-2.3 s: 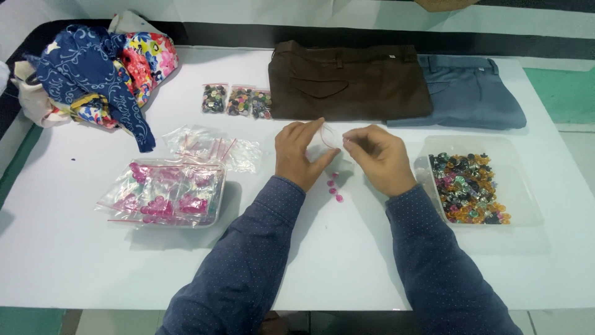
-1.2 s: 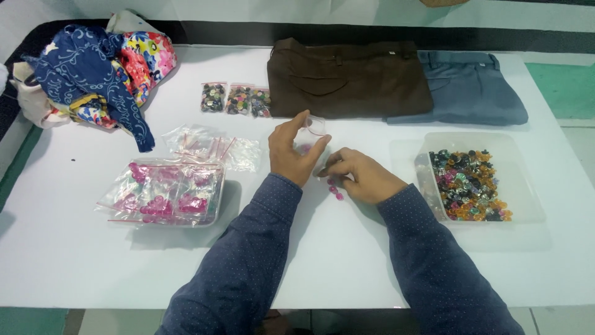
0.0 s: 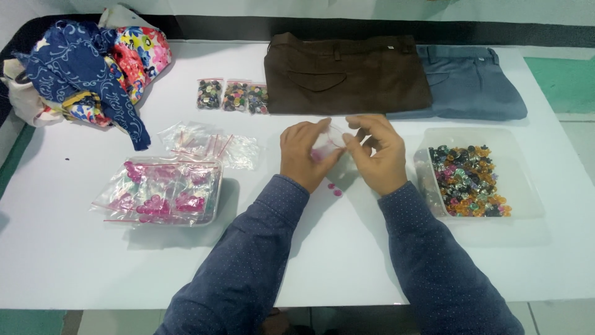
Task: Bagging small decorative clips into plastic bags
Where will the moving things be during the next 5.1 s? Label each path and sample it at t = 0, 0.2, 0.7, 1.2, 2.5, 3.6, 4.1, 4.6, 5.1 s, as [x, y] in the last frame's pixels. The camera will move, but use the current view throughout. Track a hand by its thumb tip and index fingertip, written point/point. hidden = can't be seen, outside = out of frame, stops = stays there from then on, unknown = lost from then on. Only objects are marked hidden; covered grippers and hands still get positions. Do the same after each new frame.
small clear zip bag: [327, 144] [302, 129] [308, 134] [324, 142] [336, 158] [319, 168] [118, 193] [126, 190] [135, 195]
pair of pink buttons: [335, 190] [335, 190] [333, 187] [352, 136] hidden hidden hidden hidden hidden
left hand: [342, 149]/[329, 120] [324, 131]/[300, 106] [326, 134]/[306, 110] [337, 148]/[325, 120] [326, 151]/[320, 150] [304, 189]/[296, 162] [95, 209]/[88, 212] [106, 199]/[95, 198] [76, 203]/[58, 192]
right hand: [345, 133]/[346, 122] [357, 129]/[355, 125] [329, 194]/[327, 183] [348, 142]/[350, 135] [339, 163]/[341, 162] [330, 156]/[332, 140] [127, 167]/[131, 160] [120, 172]/[128, 167] [143, 160]/[144, 138]

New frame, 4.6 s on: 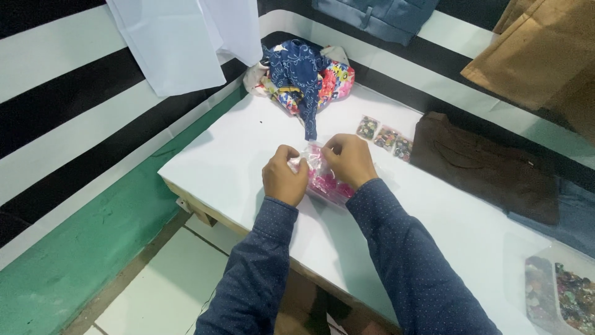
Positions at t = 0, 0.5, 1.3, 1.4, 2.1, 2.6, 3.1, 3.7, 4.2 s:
small clear zip bag: [313, 162] [333, 168] hidden hidden hidden hidden hidden hidden hidden
left hand: [302, 161]/[296, 157] [304, 154]/[297, 142] [473, 288]/[480, 264] [490, 301]/[493, 287] [578, 274]/outside [575, 270]/outside [582, 270]/outside [590, 268]/outside [572, 266]/[589, 269]
right hand: [324, 149]/[325, 148] [357, 150]/[362, 137] [490, 289]/[487, 263] [507, 317]/[497, 288] [581, 299]/[567, 295] [591, 298]/[575, 287] outside outside [587, 293]/[579, 290]

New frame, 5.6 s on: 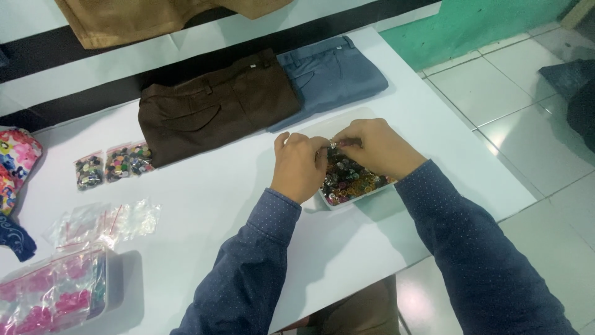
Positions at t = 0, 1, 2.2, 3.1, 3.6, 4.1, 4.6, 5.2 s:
right hand: [342, 147]/[335, 141] [349, 166]/[345, 162] [358, 155]/[350, 151] [362, 146]/[349, 136] [355, 152]/[349, 149] [341, 155]/[335, 148] [357, 148]/[350, 136] [354, 158]/[351, 152]

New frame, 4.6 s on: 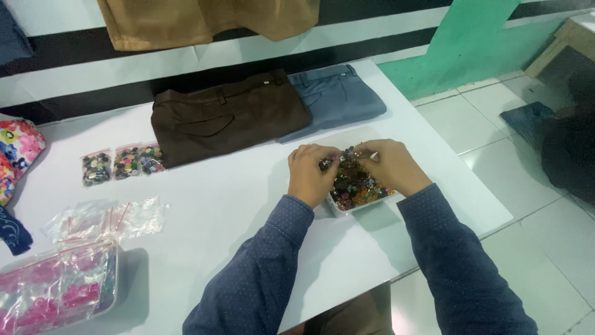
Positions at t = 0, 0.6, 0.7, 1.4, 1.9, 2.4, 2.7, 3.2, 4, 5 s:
pink button: [331, 158] [336, 159] [336, 160] [337, 161] [335, 161] [338, 160] hidden hidden [212, 190] [211, 191]
pink button: hidden hidden hidden hidden hidden [344, 156] [344, 155] [298, 166] [224, 184] [222, 186]
left hand: [336, 162]/[340, 156] [336, 164]/[340, 156] [336, 164]/[340, 156] [337, 167]/[342, 157] [335, 167]/[340, 158] [338, 167]/[340, 158] [340, 165]/[346, 154] [323, 166]/[332, 158] [208, 197]/[213, 188] [212, 196]/[213, 188]
right hand: [364, 161]/[357, 151] [359, 170]/[357, 165] [349, 183]/[351, 178] [350, 182]/[343, 176] [361, 161]/[357, 160] [346, 161]/[342, 160] [346, 161]/[345, 157] [328, 164]/[331, 159] [222, 193]/[216, 186] [222, 190]/[218, 185]

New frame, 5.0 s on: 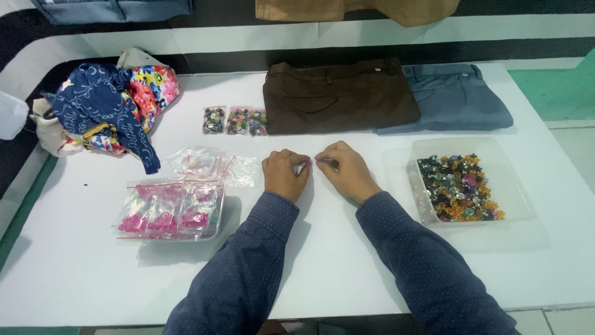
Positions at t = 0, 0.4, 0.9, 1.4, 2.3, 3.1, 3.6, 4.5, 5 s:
left hand: [306, 168]/[308, 161] [307, 166]/[306, 157] [338, 167]/[344, 153] [440, 182]/[453, 168] [438, 177]/[438, 175] [457, 179]/[461, 178] [466, 167]/[473, 164] [455, 169]/[460, 164] [464, 158]/[473, 154]
right hand: [320, 164]/[316, 159] [327, 163]/[325, 154] [346, 165]/[341, 150] [486, 194]/[485, 189] [493, 179]/[477, 175] [512, 190]/[496, 184] [481, 179]/[472, 174] [475, 174]/[465, 165] [475, 169]/[468, 158]

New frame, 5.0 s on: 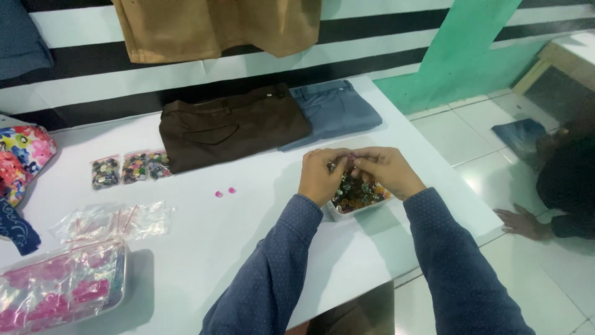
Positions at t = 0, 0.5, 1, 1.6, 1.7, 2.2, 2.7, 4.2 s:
pink button: [350, 157] [315, 159] [224, 201] stops
pink button: [354, 157] [321, 158] [238, 194] [234, 197] stops
left hand: [346, 157]/[351, 153] [311, 166]/[312, 158] [216, 209]/[216, 201] [212, 205]/[213, 195] [204, 204]/[206, 195] [215, 202]/[216, 193] [220, 205]/[218, 189] [334, 171]/[343, 176]
right hand: [356, 164]/[350, 156] [316, 166]/[314, 158] [233, 199]/[229, 194] [233, 200]/[227, 193] [236, 195]/[231, 189] [232, 194]/[225, 189] [238, 196]/[230, 186] [393, 181]/[384, 181]

